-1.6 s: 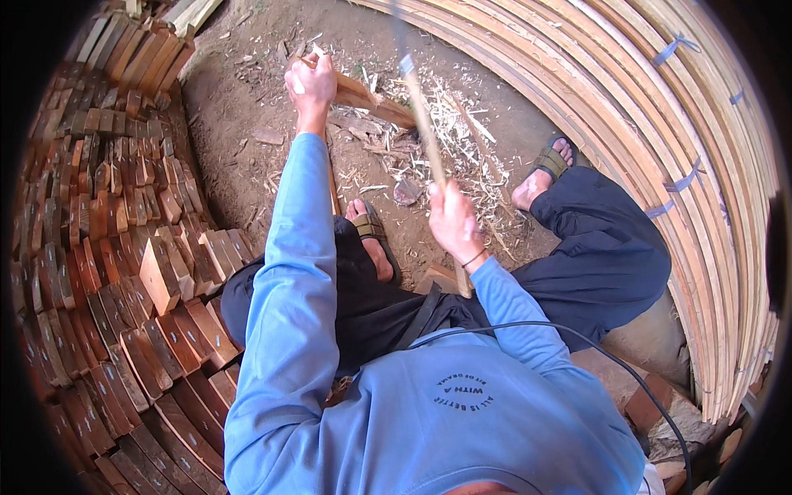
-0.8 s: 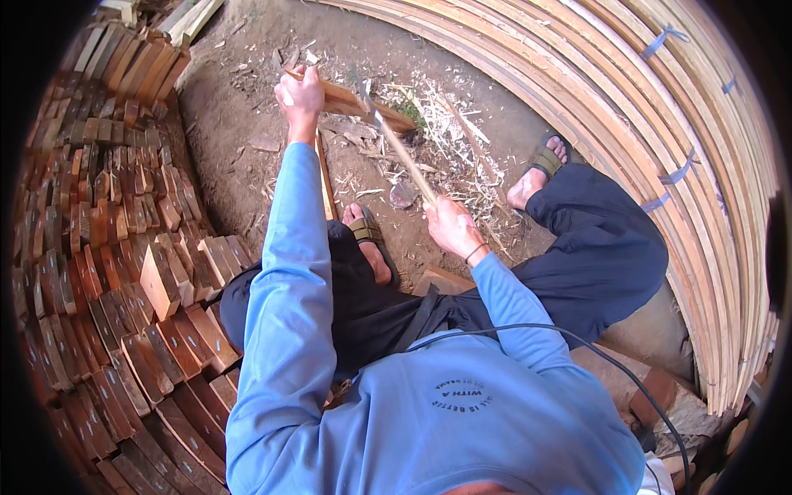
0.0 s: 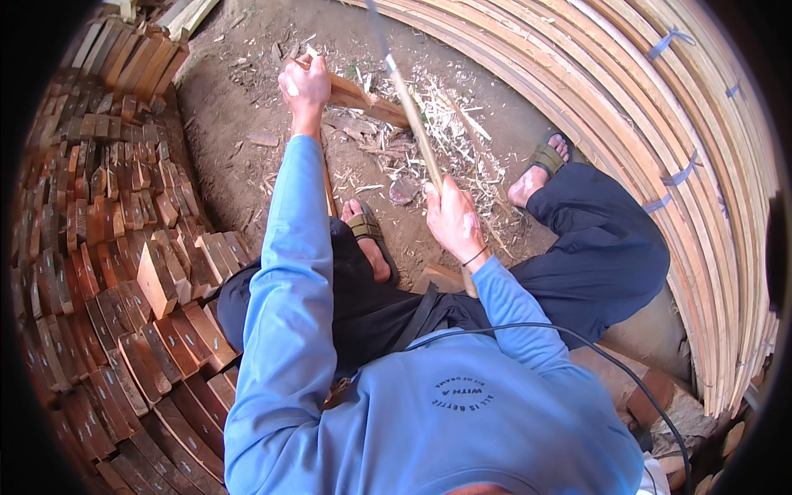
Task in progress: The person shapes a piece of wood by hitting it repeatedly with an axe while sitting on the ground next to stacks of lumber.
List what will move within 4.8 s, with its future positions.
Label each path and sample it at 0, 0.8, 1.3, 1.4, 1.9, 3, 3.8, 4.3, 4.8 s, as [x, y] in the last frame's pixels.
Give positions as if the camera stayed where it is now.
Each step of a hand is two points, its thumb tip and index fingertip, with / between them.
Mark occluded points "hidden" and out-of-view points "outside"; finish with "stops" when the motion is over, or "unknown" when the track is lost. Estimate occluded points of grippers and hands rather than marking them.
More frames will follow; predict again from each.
long-handled axe with metal blade: [422, 140] [424, 137] [411, 165] [423, 164] [407, 158] [422, 138] [424, 142] [408, 166] [412, 164]
right hand: [430, 187]/[438, 193] [430, 187]/[439, 194] [428, 201]/[438, 207] [431, 195]/[441, 201] [421, 202]/[431, 207] [424, 196]/[433, 203] [428, 196]/[438, 202] [423, 209]/[431, 211] [425, 208]/[434, 210]

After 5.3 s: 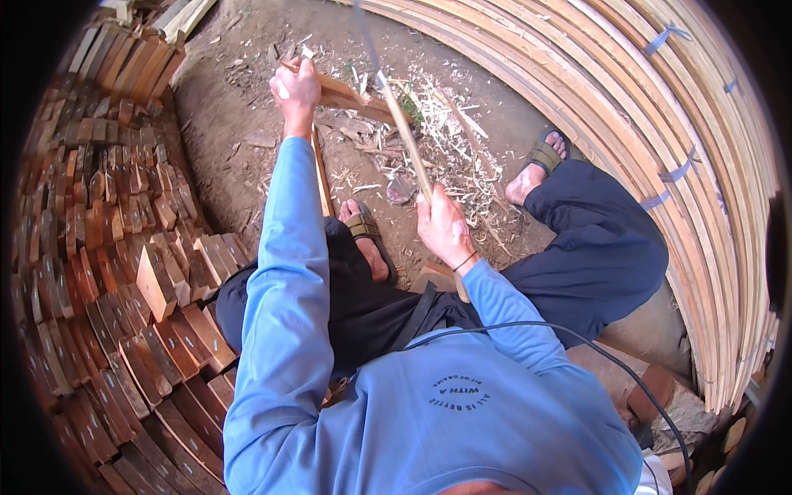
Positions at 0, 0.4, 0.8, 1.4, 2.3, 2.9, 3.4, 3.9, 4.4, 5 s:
long-handled axe with metal blade: [411, 147] [463, 131] [597, 100] [575, 90] [545, 99] [468, 152] [433, 164] [409, 158] [387, 135] [417, 169]
reddish-brown curved piece of wood: [344, 97] [346, 96] [371, 77] [378, 65] [347, 78] [356, 84] [342, 97] [332, 106] stops
left hand: [306, 61]/[305, 65] [302, 61]/[302, 64] [342, 22]/[339, 31] outside/[377, 12] [315, 31]/[322, 44] [325, 38]/[316, 48] [301, 64]/[298, 67] [274, 81]/[272, 88] [285, 70]/[283, 75] [279, 80]/[274, 85]
right hand: [421, 200]/[431, 201] [456, 178]/[464, 185] [598, 149]/[591, 150] [578, 138]/[573, 143] [557, 155]/[550, 152] [491, 202]/[500, 187] [467, 208]/[463, 188] [432, 183]/[427, 171] [402, 152]/[400, 148] [441, 196]/[437, 179]

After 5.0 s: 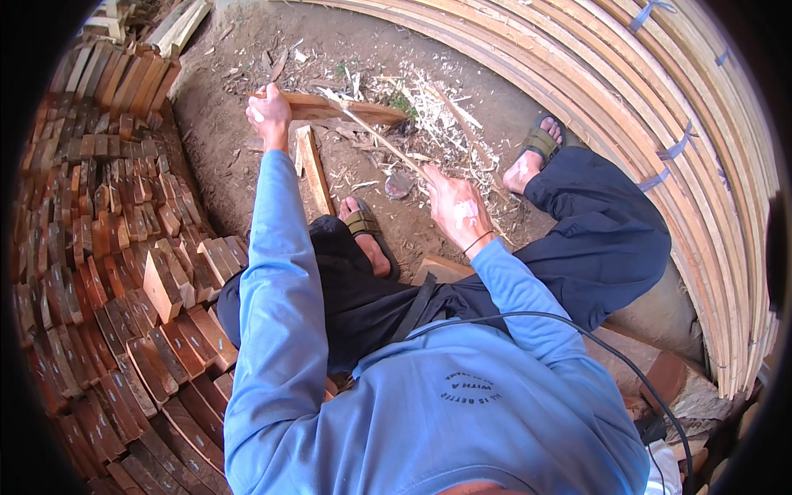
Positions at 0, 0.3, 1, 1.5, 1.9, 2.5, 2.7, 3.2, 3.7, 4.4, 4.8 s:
long-handled axe with metal blade: [408, 162] [417, 151] [394, 169] [389, 166] [395, 162] [379, 165] [375, 158] [437, 154] [443, 164] [402, 143] [396, 166]
reddish-brown curved piece of wood: [327, 106] [331, 105] [329, 103] [332, 101] [333, 102] [331, 98] [335, 99] [331, 93] [364, 63] [348, 81] [337, 89]
left hand: [270, 86]/[267, 91] [276, 80]/[272, 84] [277, 77]/[277, 84] [283, 74]/[284, 80] [286, 75]/[285, 81] [287, 69]/[283, 76] [289, 71]/[287, 79] [278, 61]/[275, 72] [351, 3]/[343, 14] [309, 40]/[301, 41] [290, 51]/[280, 57]
right hand: [434, 188]/[430, 171] [436, 178]/[433, 169] [408, 191]/[411, 212] [401, 181]/[404, 206] [410, 184]/[412, 208] [391, 180]/[392, 206] [387, 175]/[389, 201] [440, 179]/[431, 182] [460, 195]/[453, 184] [411, 189]/[419, 186] [404, 195]/[412, 193]

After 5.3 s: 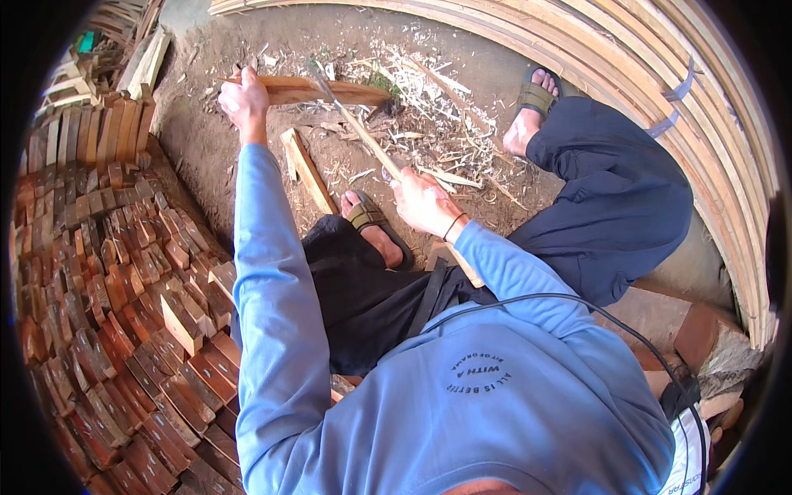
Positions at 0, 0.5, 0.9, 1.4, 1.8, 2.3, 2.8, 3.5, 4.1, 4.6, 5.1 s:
long-handled axe with metal blade: [381, 156] [379, 124] [379, 123] [371, 122] [377, 113] [383, 138] [373, 120] [379, 145] [375, 143] [380, 114] [385, 128]
left hand: [246, 66]/[240, 74] [248, 64]/[241, 70] [248, 66]/[242, 72] [247, 74]/[240, 80] [251, 69]/[245, 77] [244, 70]/[239, 76] [247, 73]/[245, 78] [247, 73]/[243, 79] [246, 73]/[242, 80] [242, 76]/[237, 84] [256, 46]/[256, 60]
right hand: [398, 186]/[405, 183] [393, 166]/[403, 166] [393, 163]/[404, 162] [387, 163]/[398, 163] [393, 167]/[404, 158] [396, 173]/[405, 169] [392, 162]/[403, 163] [397, 178]/[406, 174] [393, 172]/[401, 166] [395, 149]/[405, 145] [409, 160]/[418, 154]

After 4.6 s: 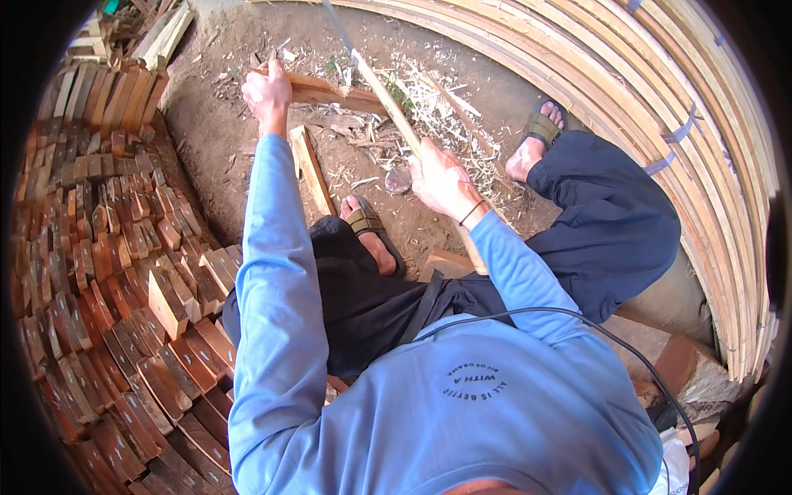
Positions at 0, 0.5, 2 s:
long-handled axe with metal blade: [401, 123] [402, 137] [403, 141]
left hand: [272, 61]/[264, 69] [293, 34]/[289, 48] [296, 40]/[288, 48]
right hand: [410, 158]/[420, 157] [420, 172]/[430, 167] [421, 174]/[427, 173]

